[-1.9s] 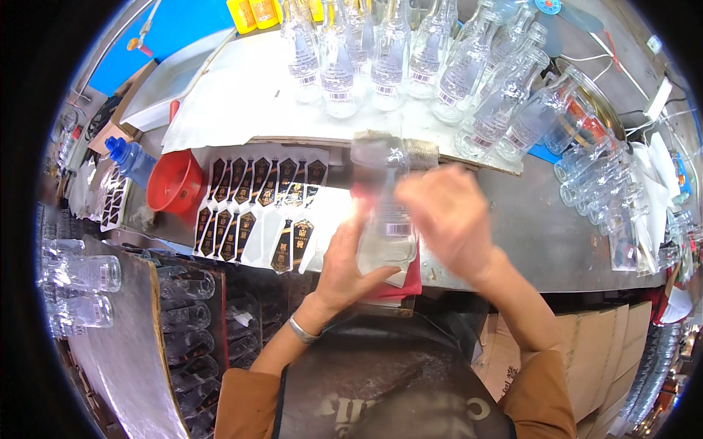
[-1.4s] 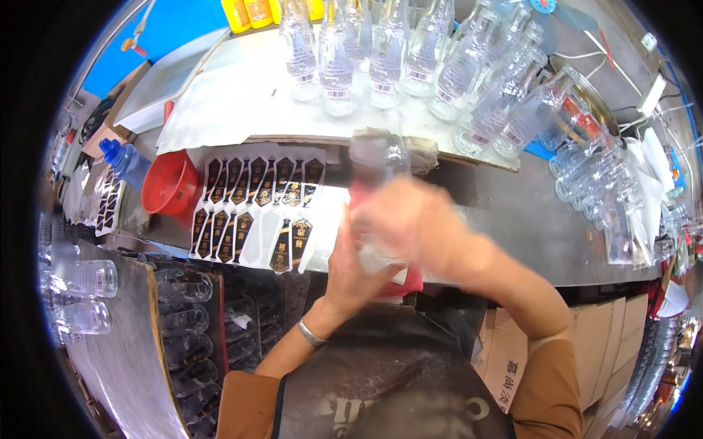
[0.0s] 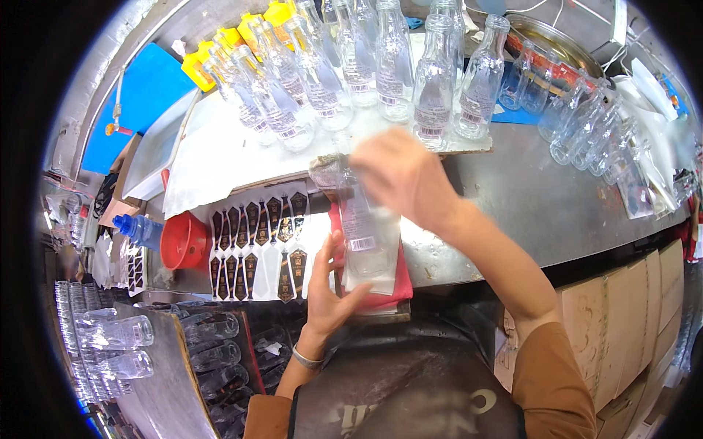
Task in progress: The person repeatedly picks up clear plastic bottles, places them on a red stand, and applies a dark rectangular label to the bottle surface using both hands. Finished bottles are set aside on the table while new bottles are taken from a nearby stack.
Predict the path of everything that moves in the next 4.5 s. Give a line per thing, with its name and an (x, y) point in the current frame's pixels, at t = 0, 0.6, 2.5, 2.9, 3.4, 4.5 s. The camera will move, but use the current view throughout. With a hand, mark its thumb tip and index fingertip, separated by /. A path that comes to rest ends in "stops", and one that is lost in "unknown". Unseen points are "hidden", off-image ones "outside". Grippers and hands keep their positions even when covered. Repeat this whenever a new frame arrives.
clear bottle: (360, 225) (394, 244) hidden hidden hidden hidden
clear bottle: hidden hidden (522, 181) (362, 197) (366, 232) (373, 222)
black scraper card: hidden hidden (558, 180) (421, 231) hidden hidden
left hand: (362, 281)/(327, 231) (389, 263)/(371, 205) (408, 265)/(396, 219) (370, 248)/(342, 208) (375, 287)/(341, 232) (374, 289)/(345, 248)
right hand: (365, 185)/(358, 169) (404, 209)/(402, 183) (527, 115)/(541, 101) (387, 171)/(388, 155) (389, 262)/(389, 237) (407, 253)/(399, 232)

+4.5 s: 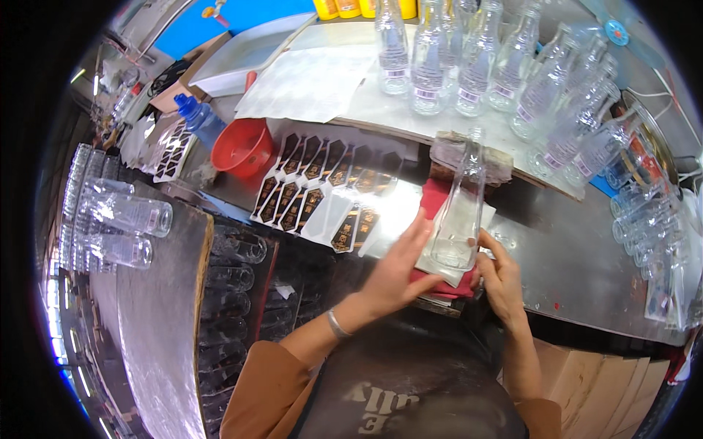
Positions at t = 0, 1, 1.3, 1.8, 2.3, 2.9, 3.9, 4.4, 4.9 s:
clear bottle: (461, 214) (471, 189) (471, 189) (462, 211) stops
black scraper card: hidden hidden hidden (492, 233) hidden hidden hidden (495, 176) (499, 150)
dark tie-shaped label: (310, 205) (377, 207) (456, 277) (461, 230) (458, 230) (459, 226) stops
left hand: (438, 275)/(433, 226) (341, 213)/(374, 200) (394, 237)/(416, 203) (455, 243)/(441, 179) (459, 217)/(469, 176) (442, 217)/(443, 186) (450, 234)/(442, 187) (448, 235)/(439, 185) (446, 239)/(437, 188)
right hand: (480, 256)/(479, 233) (414, 236)/(420, 213) (467, 270)/(468, 258) (485, 180)/(490, 175) (470, 213)/(476, 195) (474, 237)/(470, 220) (488, 228)/(478, 223) (497, 182)/(497, 158) (503, 154)/(506, 135)

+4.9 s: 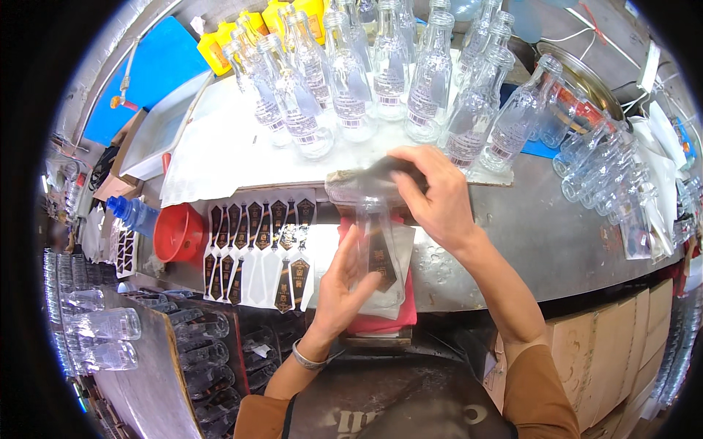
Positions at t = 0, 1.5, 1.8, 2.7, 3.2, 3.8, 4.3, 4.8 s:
black scraper card: (392, 173) (407, 250) (420, 245) hidden hidden (402, 203) (365, 219) hidden
left hand: (374, 274)/(351, 226) (354, 203)/(379, 207) (361, 197)/(385, 205) (320, 231)/(340, 218) (313, 245)/(323, 229) (372, 280)/(345, 238) (384, 317)/(341, 255) (387, 302)/(348, 247)
right hand: (399, 175)/(395, 155) (368, 198)/(381, 224) (396, 189)/(394, 220) (384, 248)/(368, 238) (385, 323)/(369, 319) (408, 205)/(403, 182) (375, 226)/(371, 214) (409, 261)/(402, 250)

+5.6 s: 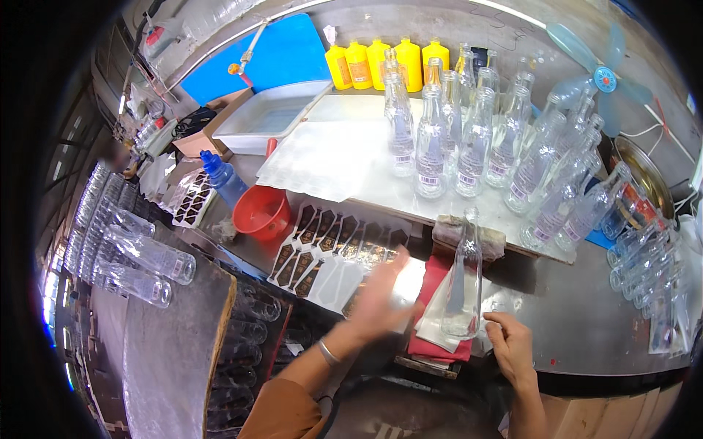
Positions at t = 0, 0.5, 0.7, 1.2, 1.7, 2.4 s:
left hand: (417, 304)/(407, 255) (340, 196)/(337, 194) (339, 195)/(336, 195) (337, 201)/(335, 194) (333, 195)/(333, 194) (333, 192)/(330, 193)
right hand: (488, 326)/(489, 315) (504, 312)/(501, 307) (503, 316)/(502, 310) (504, 322)/(503, 315) (499, 323)/(500, 316) (496, 326)/(496, 320)

